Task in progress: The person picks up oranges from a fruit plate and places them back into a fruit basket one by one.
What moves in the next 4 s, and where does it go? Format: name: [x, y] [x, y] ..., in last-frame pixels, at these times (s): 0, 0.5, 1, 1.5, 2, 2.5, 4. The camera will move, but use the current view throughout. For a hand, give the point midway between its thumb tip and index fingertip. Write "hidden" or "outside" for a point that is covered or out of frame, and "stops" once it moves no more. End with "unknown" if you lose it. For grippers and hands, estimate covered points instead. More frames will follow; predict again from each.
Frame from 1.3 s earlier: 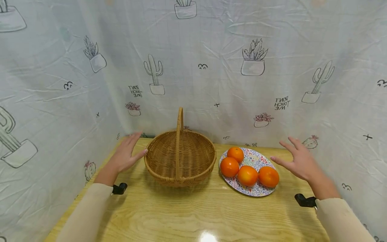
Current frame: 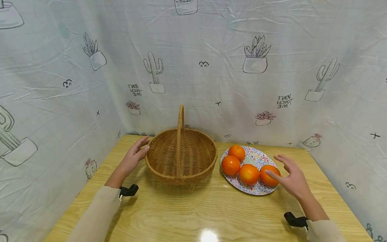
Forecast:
orange: [270, 175] [270, 175] [270, 175] [270, 175] [271, 175] [269, 167] [224, 141]
right hand: [271, 165] [269, 168] [268, 170] [267, 173] [268, 172] [266, 165] [220, 139]

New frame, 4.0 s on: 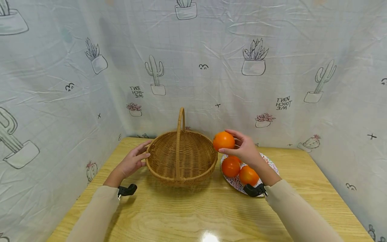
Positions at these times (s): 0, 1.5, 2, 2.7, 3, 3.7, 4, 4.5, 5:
orange: [224, 142] [191, 138] [186, 146] [185, 160] stops
right hand: [220, 140] [186, 139] [184, 146] [187, 143] [196, 137] [223, 135] [232, 139] [247, 147] [254, 156]

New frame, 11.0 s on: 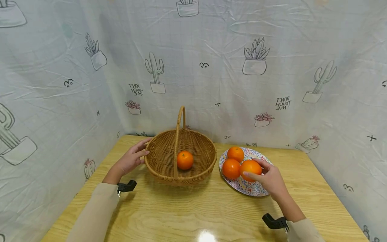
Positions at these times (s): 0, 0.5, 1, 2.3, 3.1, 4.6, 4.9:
orange: [251, 171] [246, 166] [239, 158] [211, 138] [195, 137] [172, 166] [172, 166]
right hand: [248, 166] [242, 162] [235, 155] [206, 134] [190, 134] [189, 137] [195, 134]

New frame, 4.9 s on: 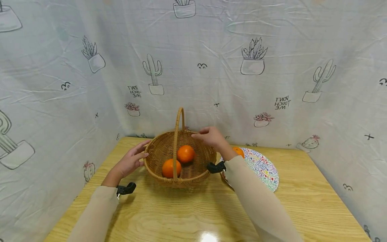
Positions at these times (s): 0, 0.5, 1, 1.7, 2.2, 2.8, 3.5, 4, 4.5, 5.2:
right hand: [193, 135] [203, 137] [215, 145] [231, 157] [231, 164] [230, 167] stops

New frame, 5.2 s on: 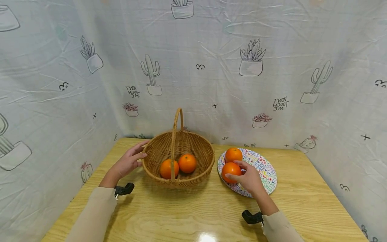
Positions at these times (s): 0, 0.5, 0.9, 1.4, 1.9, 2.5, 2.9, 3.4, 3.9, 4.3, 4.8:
orange: [232, 173] [232, 171] [229, 165] [226, 156] [217, 149] [206, 143] [199, 141] [191, 137] [183, 140] [183, 144] [171, 154]
right hand: [229, 169] [229, 167] [228, 162] [224, 153] [215, 145] [204, 140] [196, 137] [187, 133] [179, 137] [179, 140] [179, 140]

